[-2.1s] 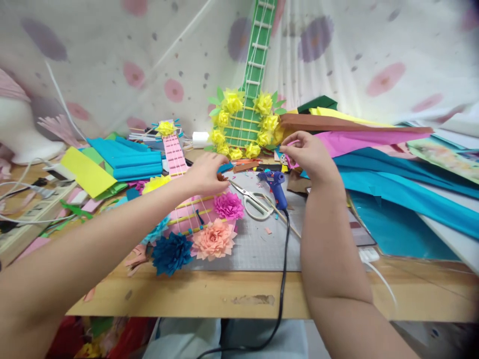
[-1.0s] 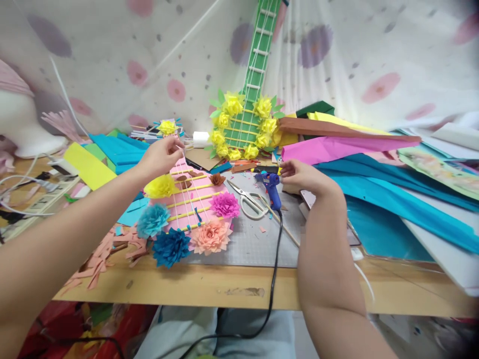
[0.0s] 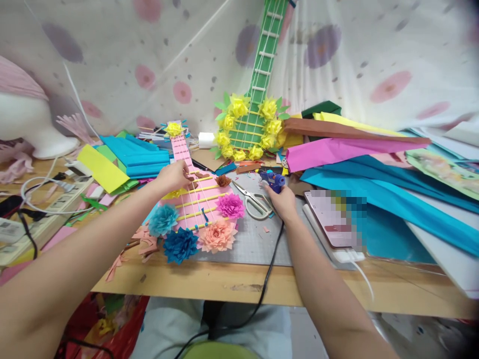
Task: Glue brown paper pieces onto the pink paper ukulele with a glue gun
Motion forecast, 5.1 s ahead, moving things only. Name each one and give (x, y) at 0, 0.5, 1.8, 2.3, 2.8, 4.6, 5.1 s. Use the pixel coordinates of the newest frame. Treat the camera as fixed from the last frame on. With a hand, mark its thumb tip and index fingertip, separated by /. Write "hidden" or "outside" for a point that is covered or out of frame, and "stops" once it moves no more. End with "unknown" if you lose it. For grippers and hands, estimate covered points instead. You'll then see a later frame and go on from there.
pink paper ukulele with flowers: (195, 197) (195, 197) (171, 196) (127, 190) (151, 165) (159, 179) (167, 178)
blue hot glue gun: (274, 181) (274, 182) (273, 182) (273, 182) (273, 182) (217, 180) (216, 174)
left hand: (195, 186)/(187, 176) (191, 178)/(190, 177) (197, 162)/(184, 148) (170, 157)/(171, 133) (188, 172)/(208, 155) (145, 176)/(145, 174) (122, 177)/(116, 179)
right hand: (264, 185)/(269, 191) (264, 187)/(270, 192) (278, 180)/(286, 173) (278, 180)/(286, 174) (272, 180)/(282, 176) (208, 184)/(212, 186) (211, 182)/(212, 179)

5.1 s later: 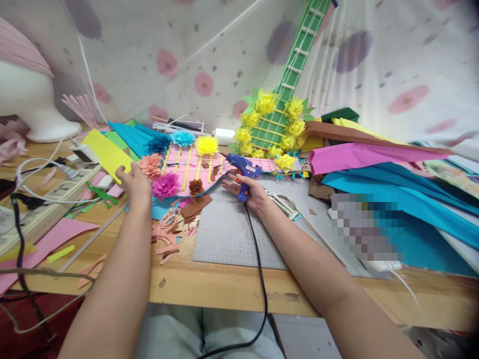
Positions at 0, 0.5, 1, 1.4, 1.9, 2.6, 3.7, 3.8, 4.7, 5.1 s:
pink paper ukulele with flowers: (195, 168) (217, 165) (222, 160) (222, 160) (222, 160) (222, 160) (222, 160) (222, 160) (215, 166) (212, 155)
blue hot glue gun: (245, 168) (259, 166) (266, 166) (266, 166) (264, 162) (252, 188) (250, 189) (250, 189) (253, 172) (249, 165)
small brown paper piece: hidden hidden hidden (237, 162) (209, 172) (217, 184) (216, 184) (216, 184) (199, 174) (192, 174)
left hand: (135, 165)/(127, 167) (166, 163)/(162, 155) (233, 173)/(229, 169) (240, 171)/(233, 174) (214, 175)/(207, 172) (219, 183)/(212, 181) (218, 183)/(210, 181) (218, 183)/(210, 181) (202, 174)/(192, 169) (197, 174)/(187, 171)
right hand: (237, 177)/(236, 174) (250, 172)/(253, 170) (256, 172)/(257, 174) (256, 172)/(256, 174) (252, 170)/(253, 171) (243, 197)/(247, 200) (241, 198)/(242, 197) (242, 198)/(242, 196) (247, 168)/(245, 176) (241, 161)/(240, 168)

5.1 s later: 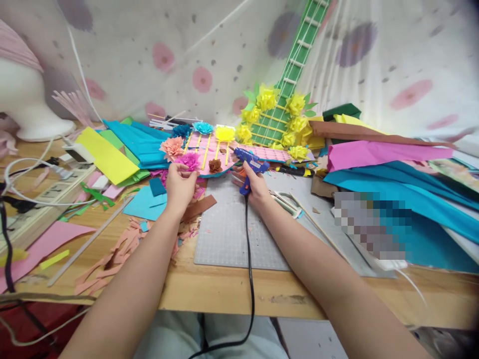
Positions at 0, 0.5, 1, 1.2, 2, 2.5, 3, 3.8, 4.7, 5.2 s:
blue hot glue gun: (251, 163) (257, 161) (255, 161) (255, 160) (254, 160) (255, 161) (263, 162) (267, 162) (282, 171) (275, 169)
small brown paper piece: (192, 173) (195, 172) (200, 172) (202, 172) (209, 171) hidden hidden hidden hidden hidden
small brown paper piece: hidden hidden hidden hidden hidden hidden hidden hidden (243, 178) (254, 178)
left hand: (197, 173)/(186, 169) (200, 172)/(188, 169) (200, 172)/(193, 164) (202, 171)/(193, 162) (209, 171)/(202, 165) (205, 161)/(198, 157) (210, 153)/(207, 146) (237, 159)/(237, 155) (244, 180)/(244, 181) (253, 177)/(254, 177)
right hand: (242, 158)/(241, 165) (250, 159)/(247, 169) (248, 160)/(245, 169) (248, 160)/(244, 170) (247, 161)/(244, 170) (247, 161)/(244, 170) (255, 159)/(252, 168) (259, 158)/(255, 168) (274, 172)/(272, 180) (257, 181)/(262, 177)

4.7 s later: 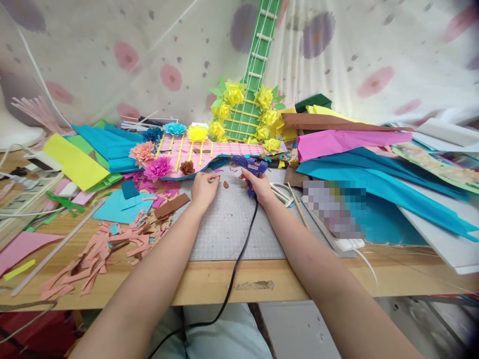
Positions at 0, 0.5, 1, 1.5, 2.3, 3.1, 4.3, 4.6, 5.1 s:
small brown paper piece: (216, 177) (222, 176) (227, 181) (226, 181) (223, 180) (219, 176) (217, 171) stops
left hand: (218, 178)/(219, 179) (224, 175)/(225, 174) (230, 185)/(230, 185) (225, 180)/(226, 180) (225, 178)/(223, 179) (220, 174)/(218, 175) (218, 171)/(216, 171) (213, 169)/(211, 169) (213, 168)/(212, 170)
right hand: (241, 168)/(243, 176) (225, 179)/(233, 174) (228, 185)/(233, 178) (226, 184)/(233, 176) (236, 173)/(238, 174) (242, 177)/(250, 185) (238, 168)/(240, 173) (239, 171)/(245, 172) (224, 172)/(228, 170)

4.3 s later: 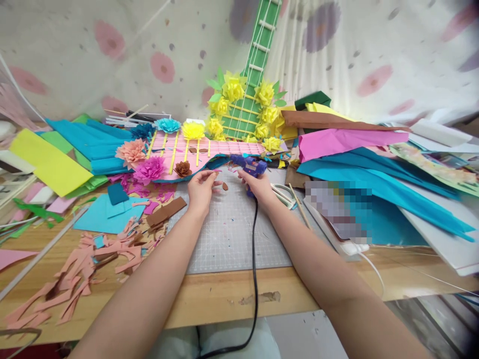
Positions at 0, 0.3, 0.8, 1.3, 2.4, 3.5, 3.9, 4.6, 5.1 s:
small brown paper piece: (216, 173) (212, 170) (214, 171) (204, 166) (205, 164) (190, 173) (189, 172) (194, 173) (192, 170)
right hand: (239, 169)/(240, 174) (239, 171)/(245, 173) (224, 173)/(228, 171) (204, 166)/(208, 168) (209, 164)/(211, 157) (191, 174)/(196, 173) (189, 172)/(195, 171) (200, 172)/(200, 167) (198, 171)/(197, 162)

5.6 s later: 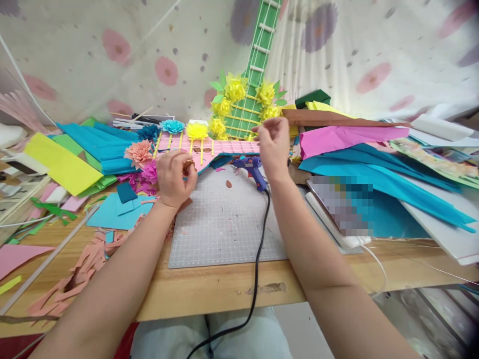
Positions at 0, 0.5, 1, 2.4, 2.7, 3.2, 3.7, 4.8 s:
small brown paper piece: (228, 183) (228, 183) (230, 185) (228, 180) (232, 176) (227, 182) (222, 180) (216, 178)
left hand: (194, 169)/(196, 159) (226, 189)/(233, 180) (229, 185)/(225, 182) (219, 185)/(217, 181) (220, 186)/(221, 180) (225, 185)/(227, 176) (220, 183)/(220, 183) (218, 177)/(213, 184)
right hand: (260, 127)/(252, 124) (243, 170)/(251, 168) (243, 170)/(251, 173) (233, 181)/(236, 170) (235, 177)/(240, 167) (231, 183)/(232, 173) (254, 163)/(267, 153) (238, 180)/(247, 188)

